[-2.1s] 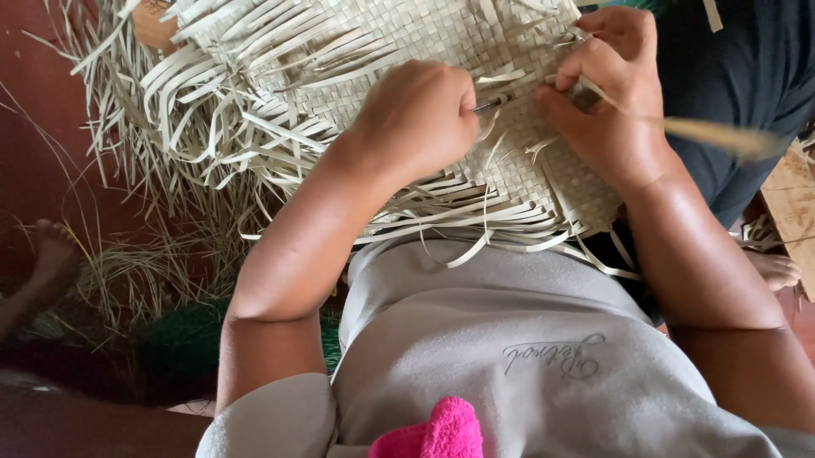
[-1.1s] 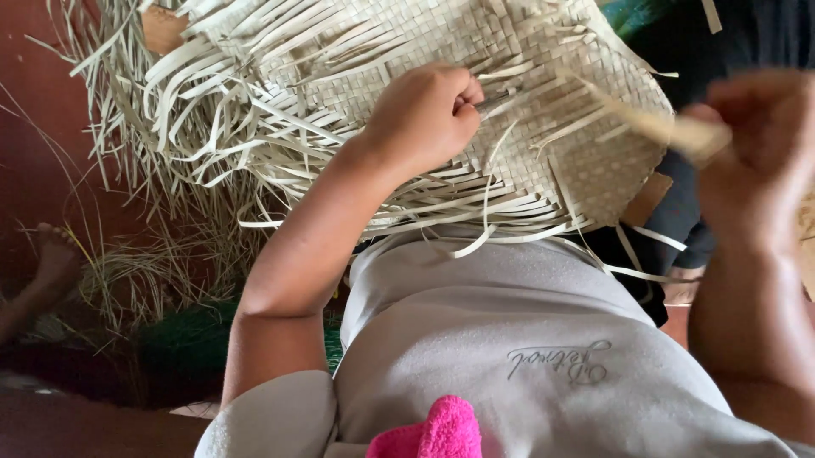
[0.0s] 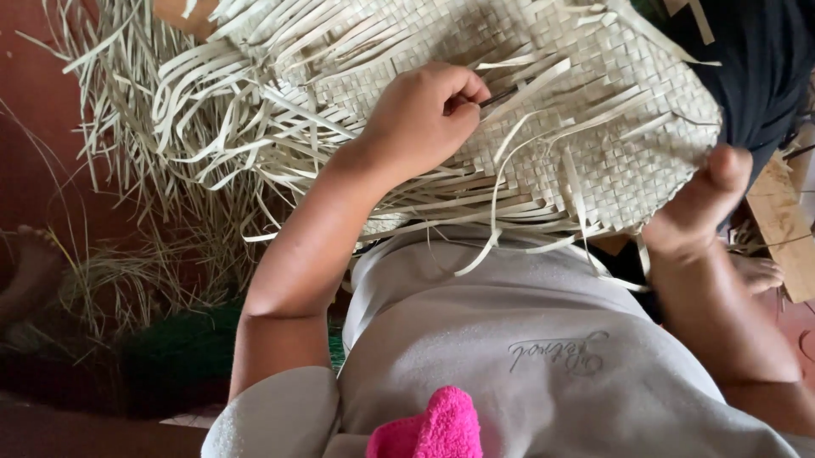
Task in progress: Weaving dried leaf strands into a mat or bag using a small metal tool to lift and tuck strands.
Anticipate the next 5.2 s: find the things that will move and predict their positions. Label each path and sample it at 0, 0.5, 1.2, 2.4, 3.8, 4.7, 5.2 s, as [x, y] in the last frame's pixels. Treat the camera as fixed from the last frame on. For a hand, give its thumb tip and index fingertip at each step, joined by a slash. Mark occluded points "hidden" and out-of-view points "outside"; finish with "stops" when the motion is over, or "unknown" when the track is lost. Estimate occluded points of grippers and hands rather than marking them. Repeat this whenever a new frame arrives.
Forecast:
woven dried-leaf bag: [458, 57] [457, 53] [447, 59] [440, 55] [431, 66] [424, 66] [423, 69]
metal weaving tool with red handle: [499, 97] [502, 96] [497, 95] [507, 87] [504, 94] [512, 93] [520, 92]
long dried leaf strand: [532, 87] [532, 87] [532, 87] [545, 83] [541, 91] [609, 41] [616, 39]
left hand: [468, 112]/[481, 111] [473, 105]/[484, 101] [469, 105]/[479, 100] [480, 101]/[491, 90] [479, 102]/[486, 97] [481, 104]/[489, 100] [491, 106]/[493, 96]
right hand: [711, 161]/[665, 115] [634, 165]/[611, 135] [618, 135]/[603, 123] [572, 91]/[560, 57] [569, 90]/[569, 65] [572, 62]/[590, 55] [565, 63]/[588, 55]

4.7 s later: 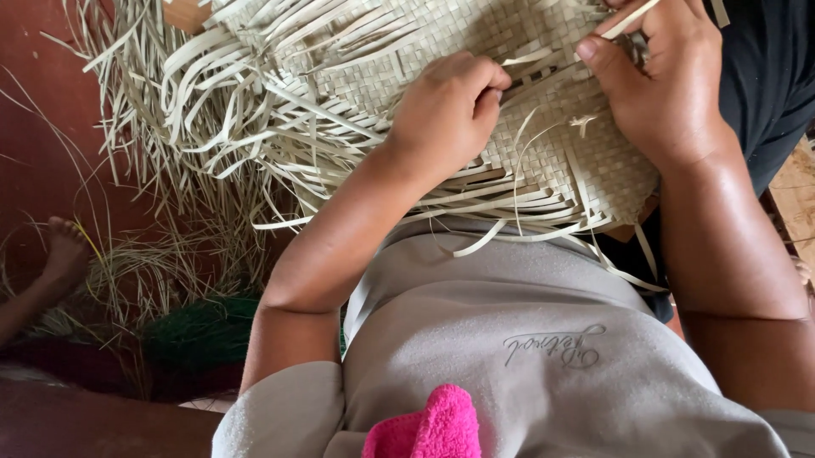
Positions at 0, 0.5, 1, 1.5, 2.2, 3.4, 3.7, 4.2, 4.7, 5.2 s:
woven dried-leaf bag: [430, 53] [429, 57] [422, 58] [422, 58] [433, 57] [460, 19] [460, 19] [460, 19] [460, 19] [444, 35]
metal weaving tool with red handle: [522, 80] [531, 79] [517, 86] [522, 85] [541, 79] hidden hidden hidden hidden [545, 73]
long dried leaf strand: [624, 23] [632, 21] [633, 109] [678, 96] [702, 103] [630, 93] [649, 79] [615, 66] [644, 60] [624, 44]
left hand: [490, 93]/[498, 89] [501, 95]/[502, 84] [488, 99]/[495, 90] [489, 101]/[498, 88] [505, 95]/[507, 83] [627, 106]/[658, 58] [618, 100]/[650, 87] [601, 74]/[608, 41] [633, 61]/[624, 59] [506, 96]/[496, 93]
right hand: [586, 47]/[605, 39] [579, 48]/[603, 39] [572, 71]/[593, 64] [571, 70]/[594, 64] [586, 79]/[608, 65] [611, 78]/[599, 54] [616, 85]/[616, 69] [598, 79]/[622, 49] [637, 55]/[651, 47] [636, 52]/[636, 42]

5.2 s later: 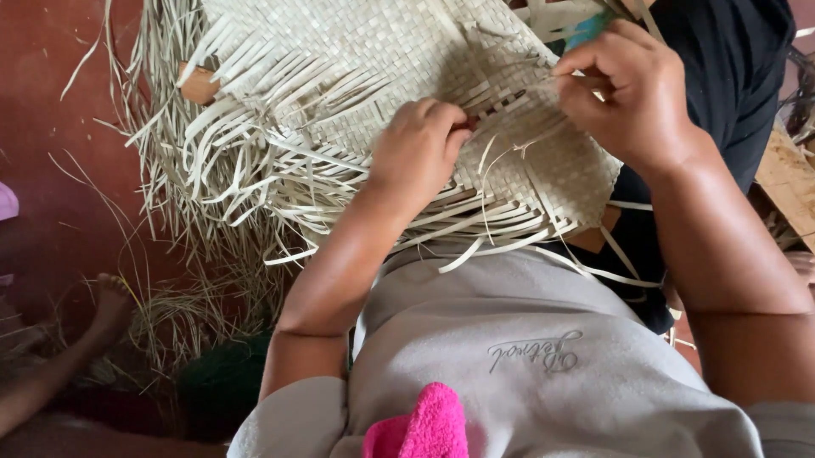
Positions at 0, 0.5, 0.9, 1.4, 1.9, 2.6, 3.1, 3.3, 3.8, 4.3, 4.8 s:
metal weaving tool with red handle: [494, 107] [491, 108] [493, 109] [493, 114] [490, 115] [491, 115] [490, 116] [490, 115] [491, 114] [490, 114] [480, 128]
long dried leaf strand: [550, 76] [539, 88] [533, 90] [528, 96] [525, 96] [526, 97] [539, 81] [532, 88] [560, 65] [561, 78] [557, 77]
left hand: [463, 130]/[455, 128] [460, 129]/[458, 123] [459, 130]/[460, 117] [460, 132]/[460, 124] [459, 132]/[460, 123] [463, 133]/[462, 120] [461, 133]/[459, 124] [461, 134]/[458, 123] [461, 133]/[461, 121] [457, 139]/[464, 126] [455, 149]/[453, 137]
right hand: [567, 80]/[563, 73] [550, 93]/[546, 82] [545, 92]/[540, 81] [541, 101]/[525, 90] [538, 99]/[521, 92] [539, 100]/[521, 83] [557, 76]/[558, 68] [536, 86]/[525, 84] [536, 78]/[537, 62] [574, 94]/[563, 57] [546, 58]/[550, 62]

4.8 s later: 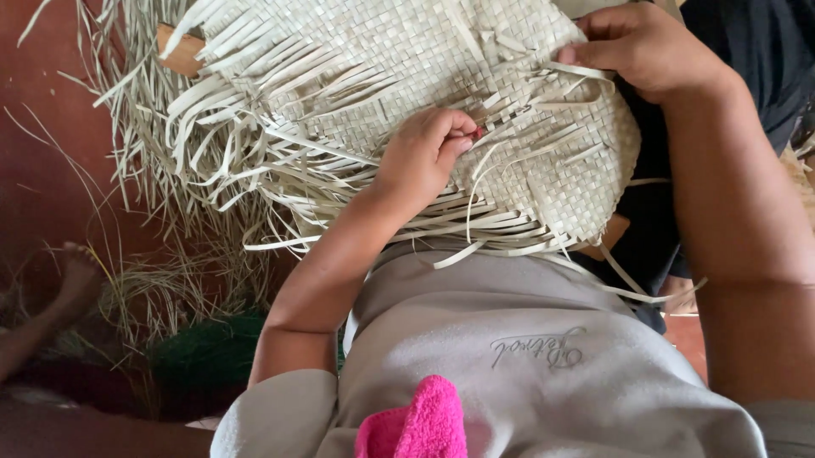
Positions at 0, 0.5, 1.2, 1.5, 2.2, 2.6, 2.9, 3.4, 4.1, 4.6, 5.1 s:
metal weaving tool with red handle: [497, 123] [485, 140] [455, 157] [433, 166] [417, 175] hidden hidden hidden [323, 180] stops
long dried leaf strand: [573, 79] [565, 110] [519, 122] [502, 133] [493, 138] [500, 127] [499, 123] [499, 119] [484, 124] [459, 134] [467, 130]
left hand: [468, 143]/[468, 131] [453, 158]/[452, 151] [427, 177]/[423, 176] [408, 184]/[403, 184] [400, 196]/[402, 172] [455, 146]/[451, 140] [448, 143]/[450, 131] [441, 141]/[449, 133] [427, 148]/[438, 135] [431, 147]/[421, 155] [444, 139]/[433, 146]
right hand: [567, 58]/[569, 62] [567, 72]/[564, 62] [571, 77]/[565, 65] [571, 74]/[566, 65] [613, 45]/[607, 16] [559, 92]/[536, 85] [536, 97]/[529, 95] [555, 104]/[542, 110] [557, 101]/[550, 54] [579, 95]/[587, 43] [585, 93]/[591, 41]

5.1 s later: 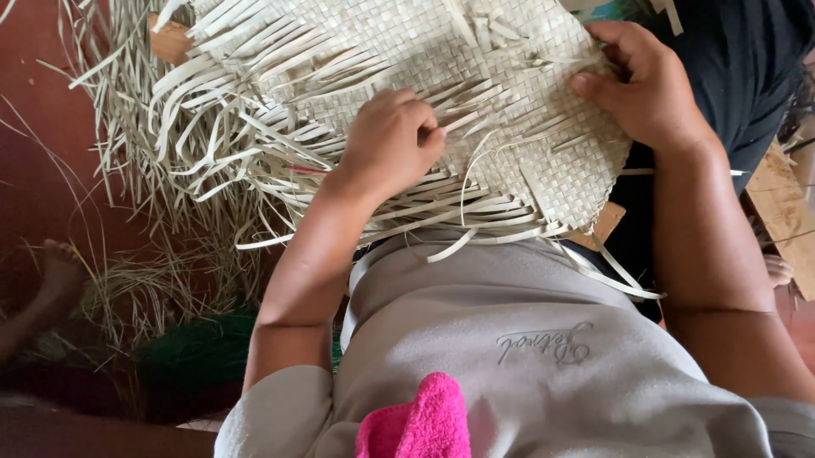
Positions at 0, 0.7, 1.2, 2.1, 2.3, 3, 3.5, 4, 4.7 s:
woven dried-leaf bag: [407, 74] [411, 70] [401, 67] [399, 103] [399, 103] [399, 103] [393, 71] [412, 86] [410, 83]
metal weaving tool with red handle: [309, 170] [309, 170] [309, 170] [316, 187] [344, 203] [412, 284] [511, 192] [582, 186] [653, 180]
flat wooden plank: [169, 38] [169, 38] [169, 38] [169, 38] [169, 38] [169, 38] [169, 38] [169, 38] [563, 260]
left hand: [437, 132]/[427, 139] [460, 122]/[448, 121] [490, 83]/[485, 70] [347, 175]/[350, 156] [371, 191]/[373, 176] [437, 254]/[442, 244] [443, 108]/[440, 97] [414, 38]/outside [441, 161]/[454, 141]
right hand: [579, 86]/[586, 33] [581, 88]/[582, 37] [583, 89]/[582, 38] [597, 92]/[596, 53] [547, 167]/[535, 136] [431, 260]/[420, 232] [539, 180]/[519, 181] [531, 217]/[515, 202] [605, 240]/[618, 221]

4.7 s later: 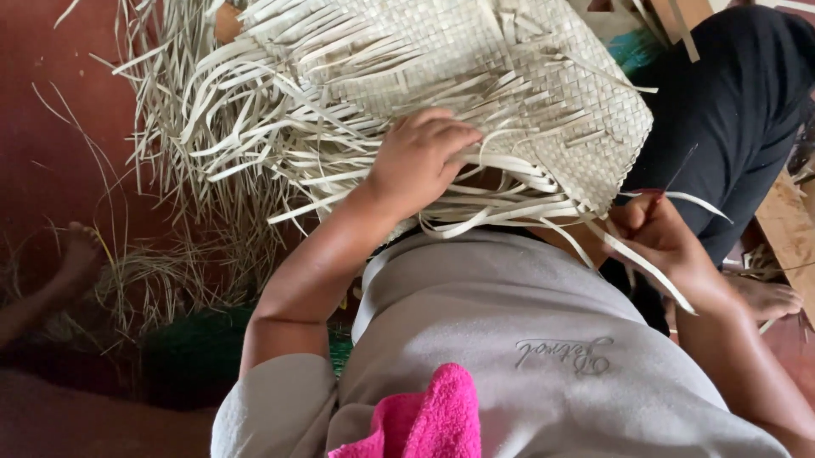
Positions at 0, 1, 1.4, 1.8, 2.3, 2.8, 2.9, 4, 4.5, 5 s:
woven dried-leaf bag: [439, 76] [460, 81] [465, 75] [441, 55] [421, 54] [434, 76] [431, 74] [426, 76] stops
metal weaving tool with red handle: [672, 178] [768, 140] outside outside outside hidden hidden [539, 177] [533, 177] [560, 142]
flat wooden plank: [583, 239] [709, 158] [756, 177] [769, 154] [789, 93] [783, 104] stops
left hand: [463, 153]/[477, 135] [490, 169]/[496, 166] [536, 204]/[537, 186] [565, 111]/[549, 93] [521, 135]/[532, 81] [532, 112]/[538, 63] [526, 99]/[540, 67] [536, 63]/[553, 54] [557, 62]/[572, 42] [530, 90]/[546, 93]
right hand: [619, 244]/[633, 225] [715, 173]/[744, 173] [769, 212]/[787, 193] [788, 186]/[809, 176] [792, 130]/outside unknown

